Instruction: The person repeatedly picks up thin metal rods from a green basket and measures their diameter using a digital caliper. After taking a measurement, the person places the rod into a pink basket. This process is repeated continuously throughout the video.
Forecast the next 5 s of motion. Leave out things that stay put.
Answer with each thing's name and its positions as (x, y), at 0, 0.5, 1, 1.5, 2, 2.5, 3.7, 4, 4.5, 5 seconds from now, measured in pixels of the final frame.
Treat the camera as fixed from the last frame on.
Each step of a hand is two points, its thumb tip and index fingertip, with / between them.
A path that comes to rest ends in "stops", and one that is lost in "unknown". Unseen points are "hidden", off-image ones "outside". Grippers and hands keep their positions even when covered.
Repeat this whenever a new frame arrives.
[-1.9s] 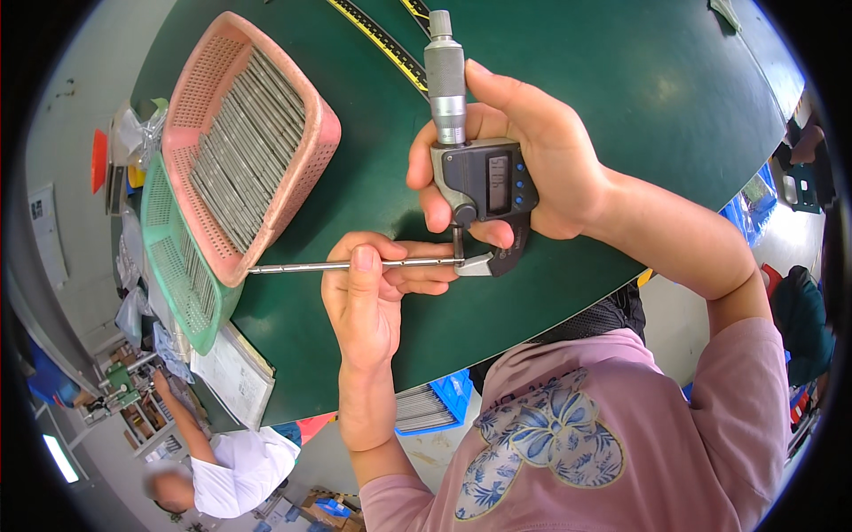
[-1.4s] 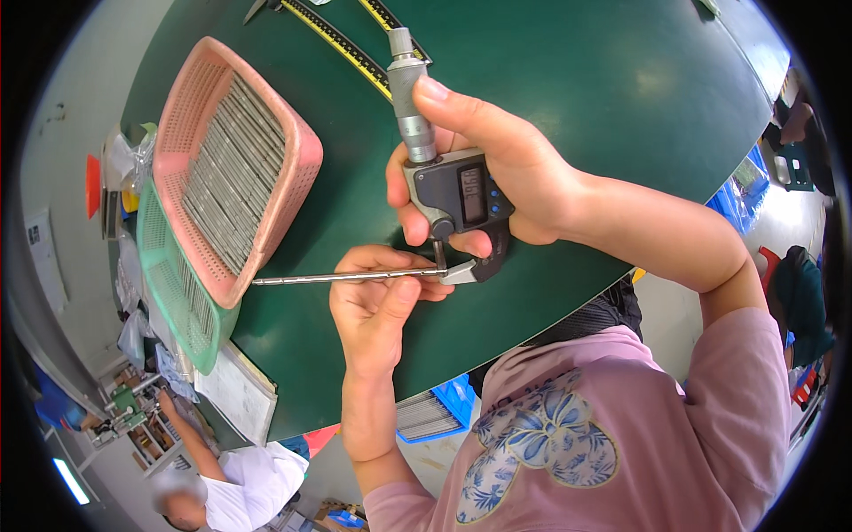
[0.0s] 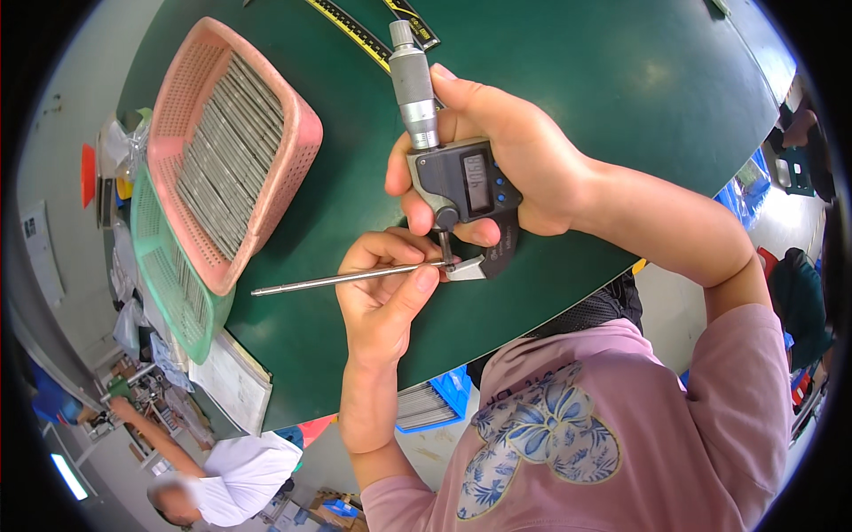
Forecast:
digital micrometer: (447, 173) (448, 175) (445, 173) (446, 177) (446, 177) (448, 172) (449, 175) (448, 176) (440, 182) (399, 276)
thin metal rod: (350, 277) (355, 274) (352, 272) (354, 280) (356, 277) (349, 274) (351, 274) (350, 275) (347, 276) (313, 309)
left hand: (432, 268)/(415, 253) (431, 280)/(415, 255) (418, 264)/(414, 252) (424, 276)/(411, 260) (420, 273)/(412, 255) (413, 268)/(411, 257) (422, 273)/(408, 257) (421, 272)/(409, 259) (417, 271)/(406, 258) (464, 232)/(453, 218)
right hand: (438, 68)/(406, 190) (426, 69)/(412, 197) (426, 68)/(409, 199) (434, 71)/(405, 197) (424, 77)/(412, 204) (439, 64)/(409, 195) (434, 68)/(412, 201) (438, 67)/(411, 198) (429, 73)/(407, 205) (438, 286)/(412, 246)

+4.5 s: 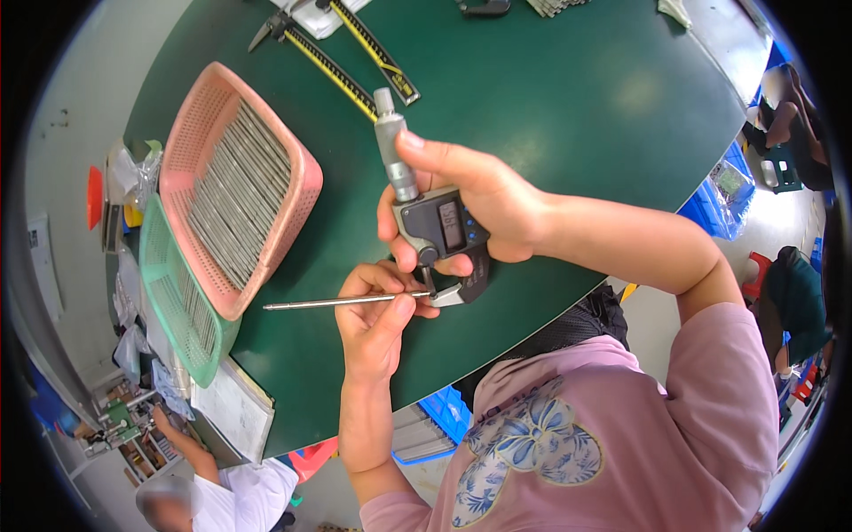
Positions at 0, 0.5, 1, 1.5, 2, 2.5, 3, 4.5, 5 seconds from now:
digital micrometer: (423, 217) (391, 294) outside outside (611, 84) (542, 131) (744, 164) hidden (448, 149)
thin metal rod: (347, 301) (320, 320) outside hidden hidden hidden hidden hidden hidden
thin metal rod: hidden hidden hidden hidden hidden (238, 174) (231, 260) (221, 258) (314, 281)
left hand: (408, 295)/(398, 285) (447, 259)/(438, 248) (338, 314)/(336, 303) (285, 344)/(289, 340) (232, 155)/(220, 148) (213, 144)/(193, 142) (280, 225)/(276, 222) (256, 235)/(254, 228) (330, 251)/(332, 238)
right hand: (411, 126)/(397, 237) (424, 302)/(401, 269) outside outside (637, 40)/(584, 43) (550, 107)/(505, 120) (785, 216)/(705, 161) unknown

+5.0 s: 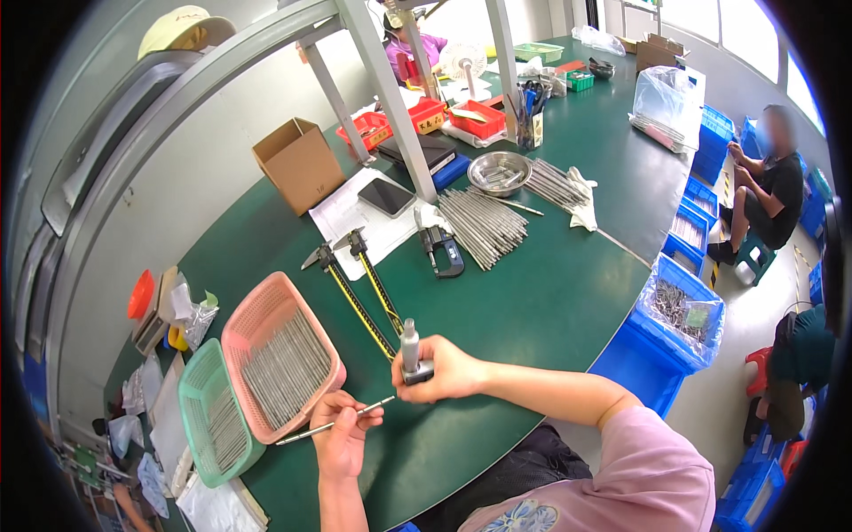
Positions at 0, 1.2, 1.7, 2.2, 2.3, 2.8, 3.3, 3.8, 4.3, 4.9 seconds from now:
digital micrometer: (415, 364) (432, 373) (429, 379) stops
thin metal rod: (335, 423) (370, 436) (374, 438) (376, 437) stops
left hand: (348, 409)/(350, 403) (411, 426)/(409, 423) (418, 432)/(415, 427) stops
right hand: (403, 393)/(403, 384) (428, 322)/(413, 378) (423, 330)/(412, 386) stops

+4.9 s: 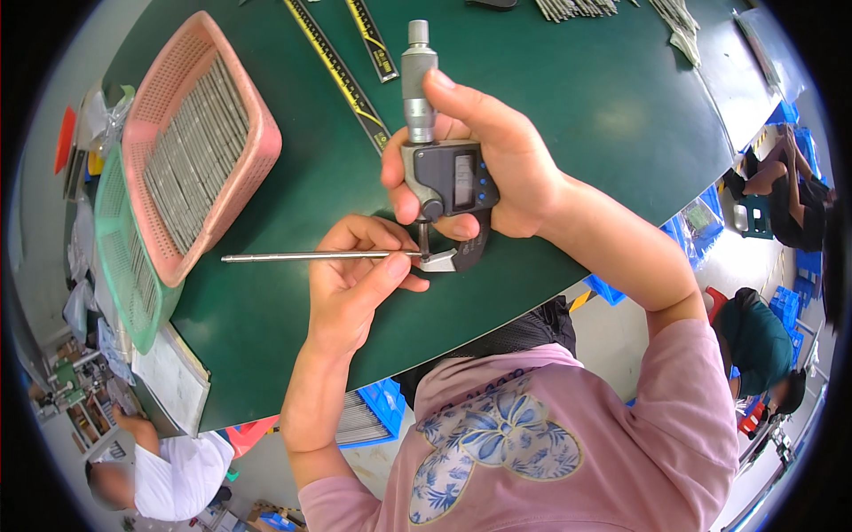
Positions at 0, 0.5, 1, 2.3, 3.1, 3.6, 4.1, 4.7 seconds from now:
digital micrometer: (441, 168) (438, 167) (437, 172) (436, 175) outside (423, 406) (443, 63) (431, 126)
thin metal rod: (325, 255) (325, 261) (328, 263) (326, 268) (288, 254) (316, 247) (398, 212) (284, 233)
left hand: (401, 254)/(394, 243) (398, 257)/(389, 244) (403, 265)/(391, 246) (404, 274)/(393, 260) (355, 248)/(352, 236) (389, 260)/(392, 246) (408, 319)/(439, 289) (309, 264)/(299, 183)
right hand: (438, 68)/(396, 183) (442, 73)/(392, 177) (431, 74)/(398, 188) (430, 77)/(396, 192) (350, 502)/(383, 458) (369, 465)/(369, 442) (408, 100)/(409, 79) (406, 166)/(401, 141)

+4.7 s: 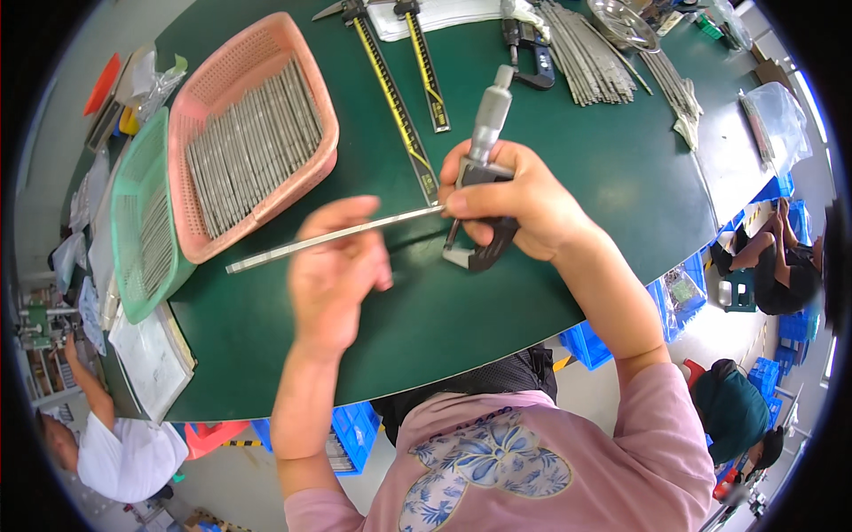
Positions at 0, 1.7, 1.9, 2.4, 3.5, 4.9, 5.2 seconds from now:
digital micrometer: (481, 176) (474, 209) stops
thin metal rod: (335, 235) (362, 259) stops
left hand: (364, 264)/(361, 196) (427, 275)/(419, 272) (427, 281)/(420, 272) (430, 284)/(422, 270) (428, 285)/(421, 271) (419, 274)/(416, 274) (422, 276)/(416, 276)
right hand: (457, 203)/(452, 183) (492, 128)/(433, 207) (491, 132)/(434, 205) (486, 128)/(437, 214) (484, 131)/(438, 216) (486, 132)/(436, 215) (493, 130)/(434, 213)

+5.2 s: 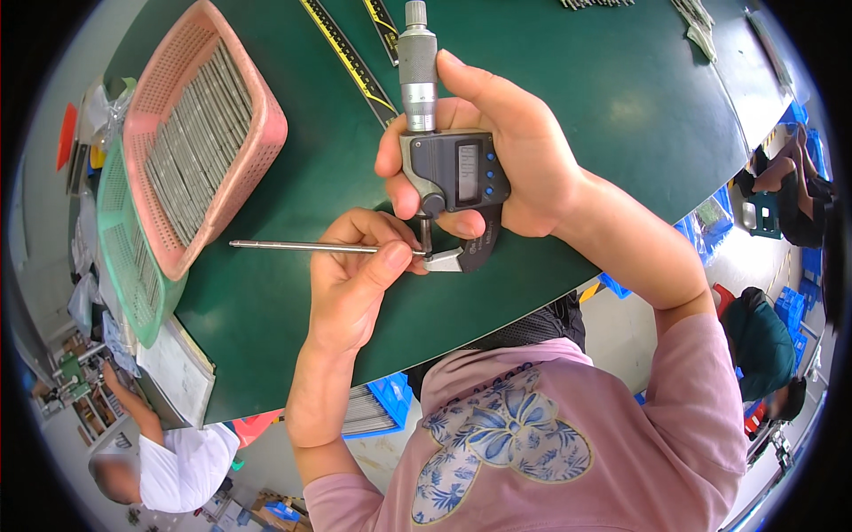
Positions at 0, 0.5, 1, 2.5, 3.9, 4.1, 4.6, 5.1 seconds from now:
digital micrometer: (443, 162) (444, 165) (403, 208) (694, 25) (422, 124) (387, 133) (451, 147) (449, 158)
thin metal rod: (329, 247) (328, 249) (311, 255) hidden hidden hidden hidden hidden
thin metal rod: hidden hidden hidden hidden (162, 207) (182, 248) (302, 248) (309, 246)
left hand: (399, 247)/(397, 245) (397, 245)/(394, 243) (434, 245)/(397, 209) (156, 201)/(149, 190) (144, 215)/(155, 202) (216, 214)/(234, 184) (305, 239)/(340, 230) (325, 237)/(357, 233)
right hand: (449, 50)/(395, 171) (433, 60)/(398, 179) (398, 246)/(383, 205) outside (378, 119)/(375, 121) (413, 33)/(362, 85) (476, 42)/(400, 139) (469, 50)/(397, 158)

